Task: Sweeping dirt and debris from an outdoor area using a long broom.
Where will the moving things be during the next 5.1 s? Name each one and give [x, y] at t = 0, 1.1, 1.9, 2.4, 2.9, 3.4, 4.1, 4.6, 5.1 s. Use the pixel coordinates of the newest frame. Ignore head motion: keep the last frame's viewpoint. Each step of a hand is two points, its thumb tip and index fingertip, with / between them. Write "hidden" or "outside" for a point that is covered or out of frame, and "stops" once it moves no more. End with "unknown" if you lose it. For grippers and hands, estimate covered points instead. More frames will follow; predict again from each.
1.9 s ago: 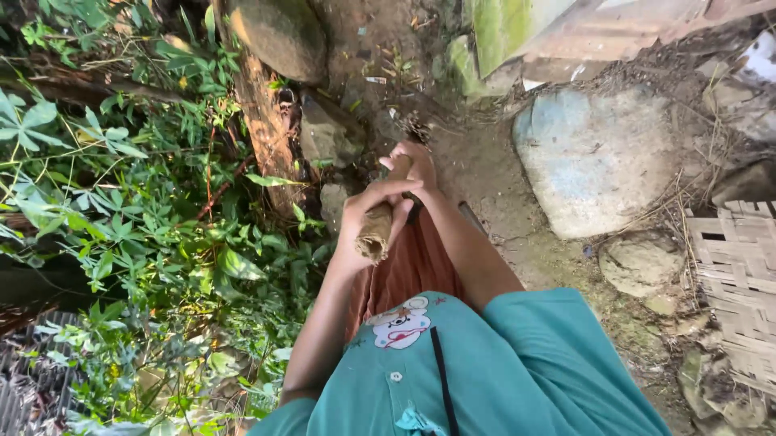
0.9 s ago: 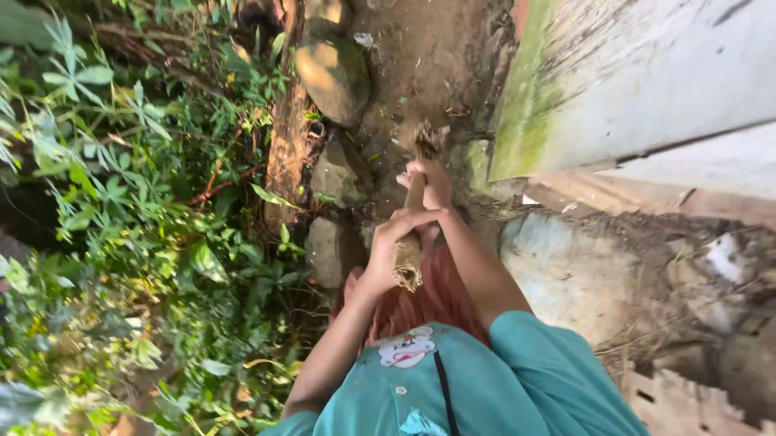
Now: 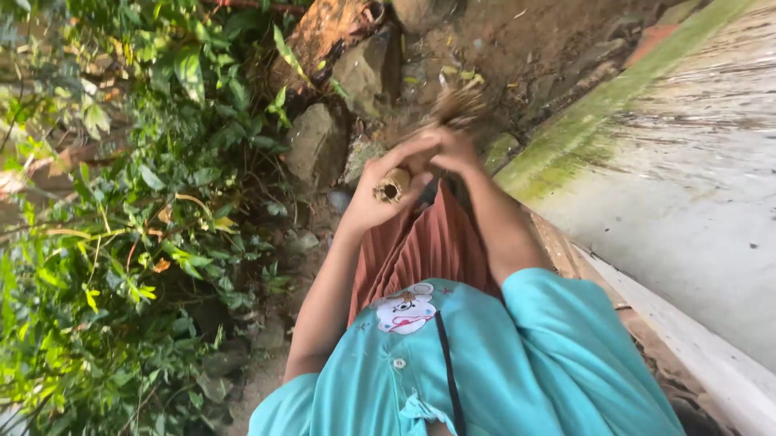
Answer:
long bamboo-handled stick broom: [418, 161] [440, 130] [458, 122] [419, 186] [511, 104] [493, 111] outside outside outside
left hand: [428, 181]/[434, 140] [408, 180]/[409, 145] [433, 162]/[440, 139] [452, 195]/[470, 156] [512, 152]/[530, 124] [494, 153]/[517, 127] outside outside outside
right hand: [426, 153]/[423, 137] [442, 114]/[459, 112] [468, 107]/[470, 106] [399, 173]/[404, 169] [491, 89]/[511, 86] [471, 109]/[484, 107] [433, 8]/[449, 14] outside outside

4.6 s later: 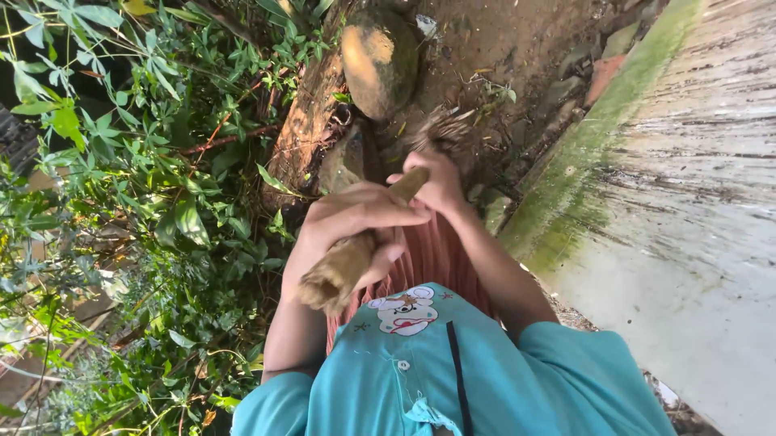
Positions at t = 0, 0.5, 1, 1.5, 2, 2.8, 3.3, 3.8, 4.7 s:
long bamboo-handled stick broom: [406, 185] [465, 122] [459, 135] [473, 135] [523, 88] [579, 38] [548, 57] outside outside
left hand: [404, 248]/[417, 216] [452, 177]/[468, 151] [485, 150]/[501, 122] [533, 175]/[556, 151] [547, 119]/[563, 102] [622, 56]/[645, 27] [609, 39]/[627, 13] outside outside
right hand: [391, 178]/[414, 172] [449, 116]/[472, 114] [441, 133]/[448, 133] [430, 147]/[446, 143] [491, 90]/[511, 84] [534, 49]/[557, 42] [515, 85]/[516, 74] outside outside

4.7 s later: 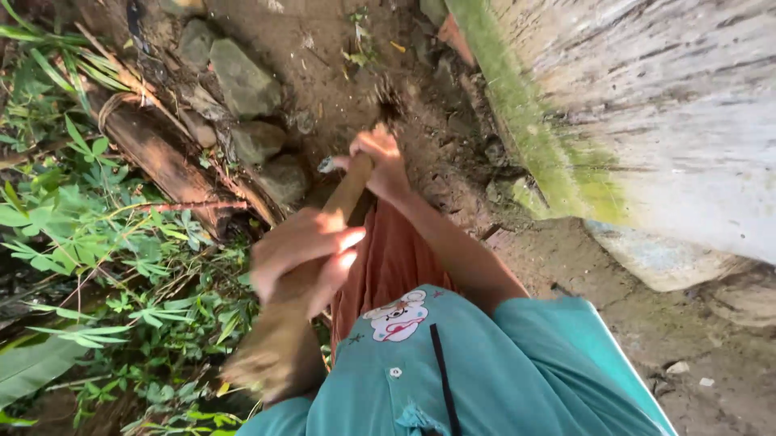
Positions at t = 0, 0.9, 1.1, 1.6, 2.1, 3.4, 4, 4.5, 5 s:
long bamboo-handled stick broom: [352, 185] [347, 205] [379, 197] [334, 155] [348, 141] outside [252, 4] [251, 17] [259, 5]
left hand: [350, 250]/[344, 236] [324, 282]/[320, 265] [356, 201]/[357, 189] [359, 218]/[362, 196] [350, 166]/[349, 148] outside outside outside [220, 6]/[204, 1]
right hand: [337, 159]/[358, 154] [340, 186]/[363, 178] [383, 183]/[398, 187] [314, 136]/[335, 127] [336, 133]/[353, 129] [259, 14]/outside [268, 45]/[273, 29] [290, 84]/[294, 75] [278, 18]/[278, 7]

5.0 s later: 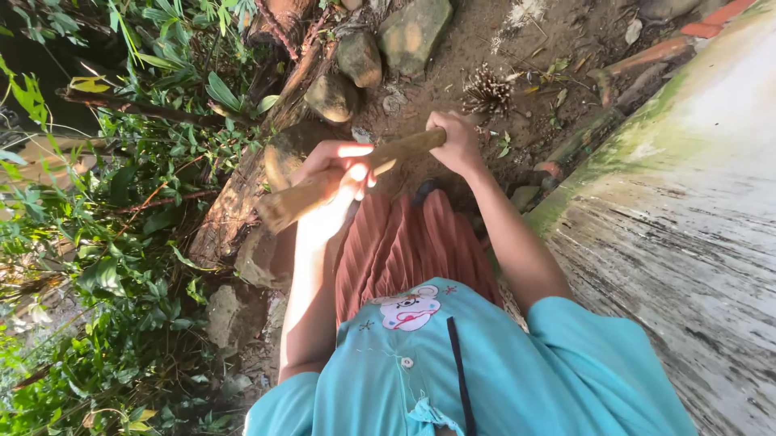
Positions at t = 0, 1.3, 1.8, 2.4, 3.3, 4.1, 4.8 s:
long bamboo-handled stick broom: [409, 147] [388, 173] [370, 168] [382, 185] [394, 178] [391, 198] [404, 186]
left hand: [364, 166]/[365, 149] [381, 194]/[383, 173] [381, 215]/[386, 197] [363, 242]/[361, 217] [419, 205]/[409, 205] [419, 203]/[419, 187] [413, 230]/[410, 213]
right hand: [424, 133]/[431, 133] [389, 173]/[394, 168] [364, 151]/[368, 132] [372, 171]/[395, 164] [405, 155]/[412, 147] [378, 184]/[375, 169] [390, 193]/[385, 173]

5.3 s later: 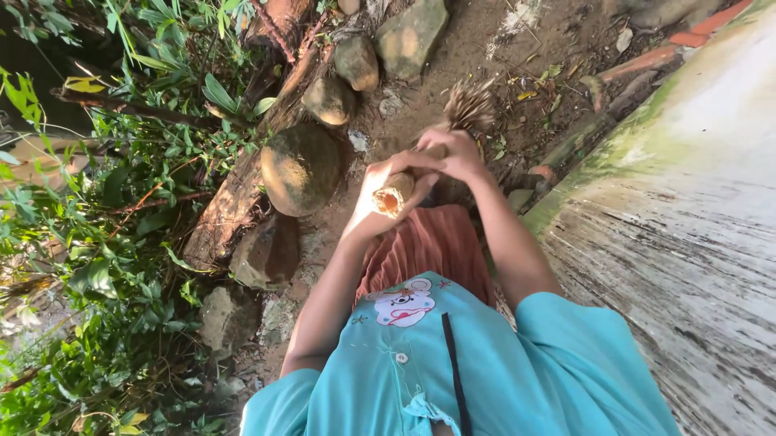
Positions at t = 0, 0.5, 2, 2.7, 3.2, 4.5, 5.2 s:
long bamboo-handled stick broom: [427, 157] [417, 185] outside [486, 23] outside outside outside
left hand: [430, 181]/[433, 166] [469, 193]/[471, 183] outside outside outside outside outside
right hand: [422, 156]/[421, 150] [405, 156]/[410, 144] [520, 3]/[526, 20] [471, 44]/[473, 62] outside outside outside

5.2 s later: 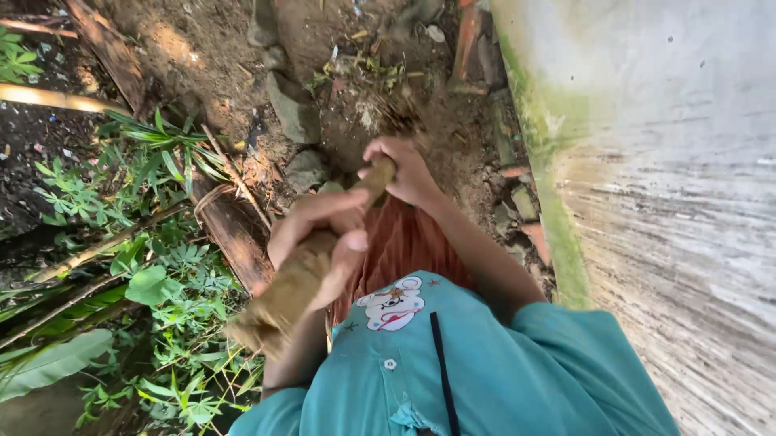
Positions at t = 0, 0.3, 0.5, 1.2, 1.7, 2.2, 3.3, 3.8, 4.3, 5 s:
long bamboo-handled stick broom: [375, 182] [414, 154] [385, 137] [394, 132] [354, 152] [356, 108] [391, 297] [328, 142] [384, 202] [332, 111]
left hand: [372, 230]/[358, 200] [411, 170]/[412, 144] [404, 155]/[399, 124] [418, 159]/[424, 127] [360, 211]/[321, 166] [389, 139]/[381, 111] [376, 318]/[320, 334] [335, 184]/[302, 182] [356, 179]/[325, 178] [342, 127]/[295, 118]
right hand: [358, 173]/[368, 158] [406, 143]/[410, 137] [377, 131]/[375, 119] [378, 123]/[380, 119] [344, 148]/[352, 137] [340, 98]/[346, 89] [386, 289]/[380, 292] [329, 123]/[325, 105] [389, 195]/[386, 196] [344, 126]/[341, 103]

